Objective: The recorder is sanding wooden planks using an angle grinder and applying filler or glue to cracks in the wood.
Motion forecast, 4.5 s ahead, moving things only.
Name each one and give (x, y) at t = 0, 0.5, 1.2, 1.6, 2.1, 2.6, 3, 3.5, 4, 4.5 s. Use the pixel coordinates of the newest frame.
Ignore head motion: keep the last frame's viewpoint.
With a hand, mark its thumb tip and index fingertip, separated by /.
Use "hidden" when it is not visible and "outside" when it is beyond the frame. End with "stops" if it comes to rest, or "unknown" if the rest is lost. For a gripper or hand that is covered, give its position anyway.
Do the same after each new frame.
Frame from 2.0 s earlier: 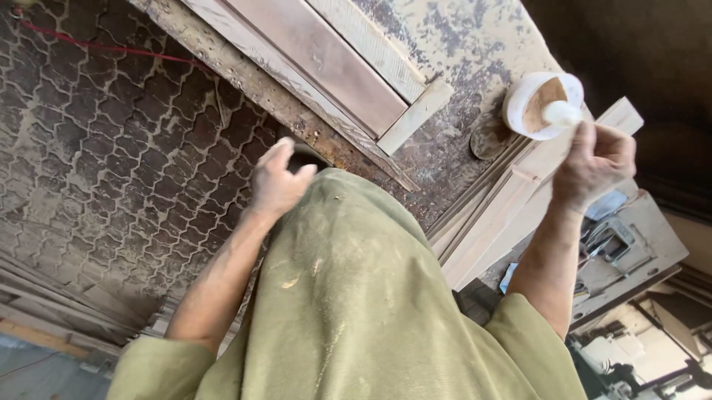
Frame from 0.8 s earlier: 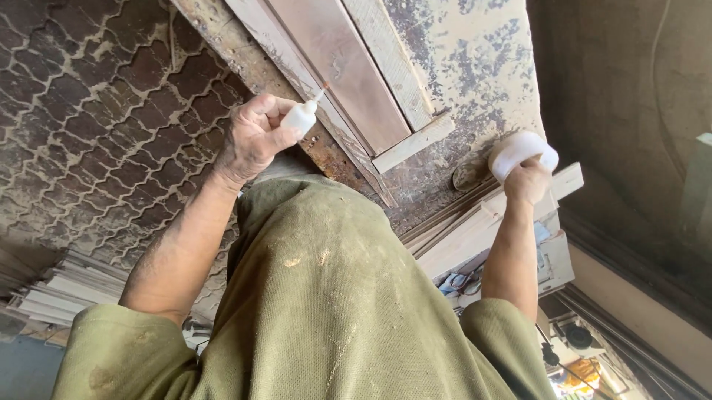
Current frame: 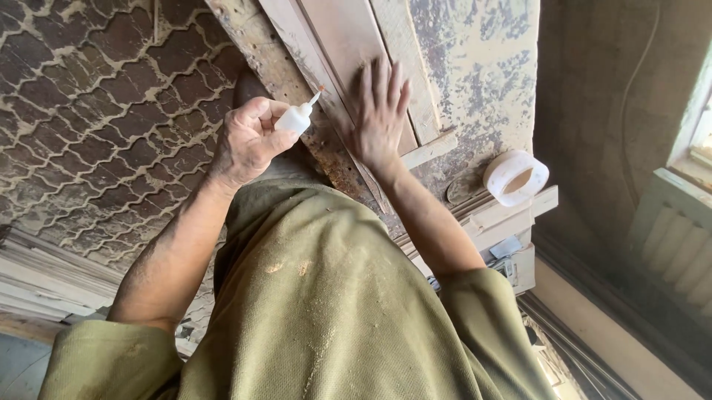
small white glue bottle: (294, 120) (302, 91) (324, 100) (327, 96) (331, 98) (326, 102) (324, 107) (340, 127) (324, 139) (347, 130)
left hand: (296, 131)/(293, 117) (306, 101)/(298, 96) (326, 103)/(310, 109) (330, 99)/(314, 108) (332, 100)/(318, 109) (328, 105)/(313, 114) (327, 110)/(311, 116) (339, 137)/(333, 132) (327, 143)/(319, 138) (348, 141)/(339, 133)
right hand: (337, 100)/(367, 64) (310, 126)/(346, 66) (343, 173)/(370, 133) (338, 173)/(367, 130) (335, 175)/(365, 129) (335, 174)/(366, 128) (355, 171)/(376, 136) (515, 186)/(515, 186) (422, 124)/(418, 125) (441, 187)/(470, 177)

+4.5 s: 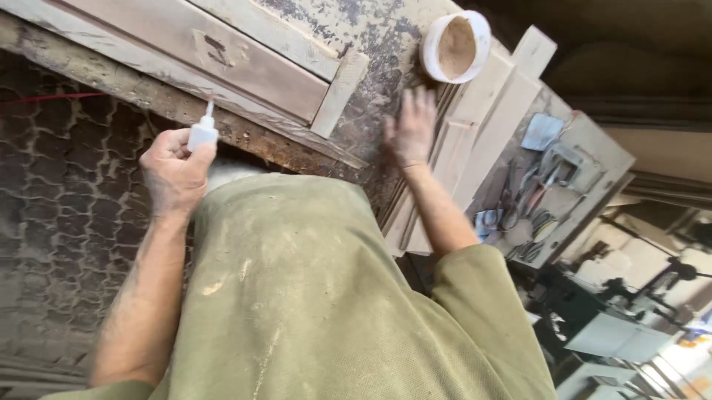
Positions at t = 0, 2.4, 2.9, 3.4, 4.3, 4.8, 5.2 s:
small white glue bottle: (202, 134) hidden hidden hidden (239, 88) (246, 88) (234, 83)
round worn sanding disc: hidden (241, 93) (251, 101) (236, 94) (391, 130) stops
right hand: (388, 121)/(406, 91) (258, 100)/(227, 66) (262, 105)/(234, 72) (249, 102)/(215, 70) (379, 134)/(394, 114) stops

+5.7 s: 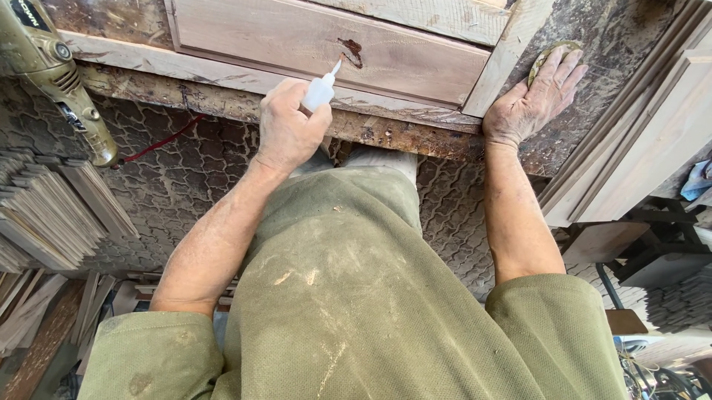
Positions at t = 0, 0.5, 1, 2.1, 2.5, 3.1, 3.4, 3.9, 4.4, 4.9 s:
small white glue bottle: (319, 92) (244, 50) (156, 8) (164, 32) (335, 125) (523, 48) (545, 21) stops
round worn sanding disc: (554, 67) (544, 76) (246, 40) (597, 158) (490, 116) stops
angle grinder with sanding pad: (49, 60) (49, 60) (49, 60) (49, 60) (49, 60) (49, 60) (49, 60) outside outside (37, 125)
left hand: (319, 105)/(310, 115) (250, 52)/(247, 57) (162, 8)/(151, 11) (173, 43)/(158, 49) (328, 135)/(327, 114) (282, 170)/(278, 157) (70, 103)/(32, 94) outside outside (25, 152)/(6, 126)
right hand: (528, 83)/(561, 47) (525, 95)/(549, 61) (274, 66)/(236, 35) (585, 164)/(602, 142) (365, 143)/(376, 100) (494, 55)/(525, 36) (505, 82)/(579, 67) (277, 163)/(286, 142) (62, 215)/(72, 174) (177, 205)/(149, 158)

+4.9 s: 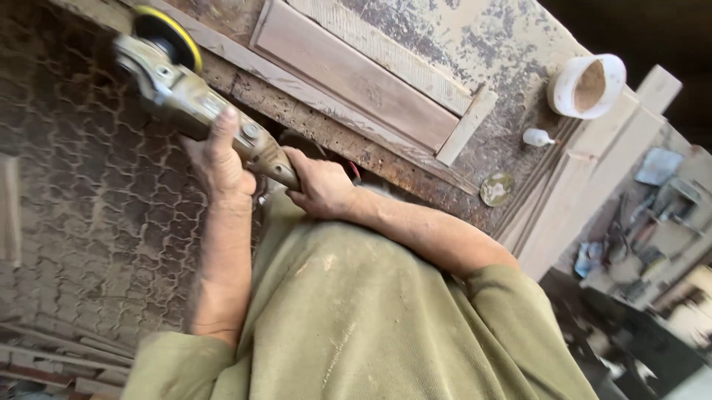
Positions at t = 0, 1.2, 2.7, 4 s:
angle grinder with sanding pad: (200, 109) (283, 90) (328, 116) (425, 160)
left hand: (236, 117)/(197, 101) (303, 118)/(261, 78) (337, 138)/(305, 95) (405, 186)/(400, 149)
right hand: (289, 197)/(282, 153) (438, 180)/(474, 149) (446, 182)/(480, 153) (451, 183)/(485, 153)

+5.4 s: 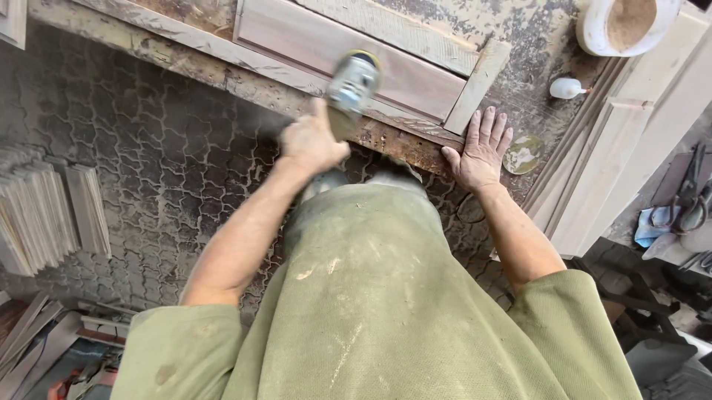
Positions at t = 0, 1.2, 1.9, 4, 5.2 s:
pale wooden plank: (601, 178) (601, 178) (601, 178) (601, 178) (381, 57)
angle grinder with sanding pad: (343, 117) (301, 82) (221, 75) (213, 197) (240, 219)
left hand: (334, 146)/(317, 108) (309, 112)/(279, 72) (243, 105)/(197, 74) (221, 202)/(209, 220) (253, 220)/(248, 223)
right hand: (442, 148)/(479, 111) (435, 146)/(472, 109) (413, 111)/(431, 69) (542, 169)/(583, 163) (421, 74)/(416, 64)

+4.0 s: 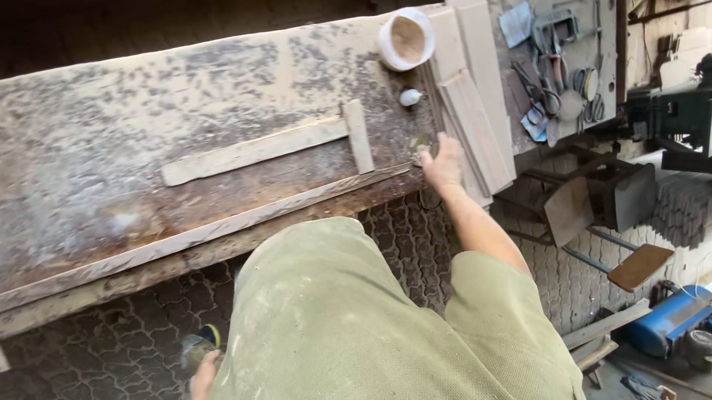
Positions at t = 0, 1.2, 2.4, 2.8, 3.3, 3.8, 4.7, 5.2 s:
pale wooden plank: (478, 131) (256, 162) (202, 188) (200, 199) stops
angle grinder with sanding pad: (200, 353) (232, 353) (147, 256) (217, 229) (220, 225) (229, 228) (254, 234) (173, 265)
left hand: (210, 352)/(208, 377) (243, 345)/(242, 353) (168, 265)/(136, 266) (232, 246)/(197, 233) (233, 245)/(198, 232) (243, 249)/(209, 234) (258, 259)/(229, 241) (195, 277)/(160, 272)
right hand: (420, 156)/(440, 135) (284, 152)/(278, 149) (290, 192)/(272, 176) (309, 200)/(303, 185) (309, 183)/(311, 174) (297, 148)/(305, 153) (287, 167)/(306, 104) (284, 167)/(300, 104)

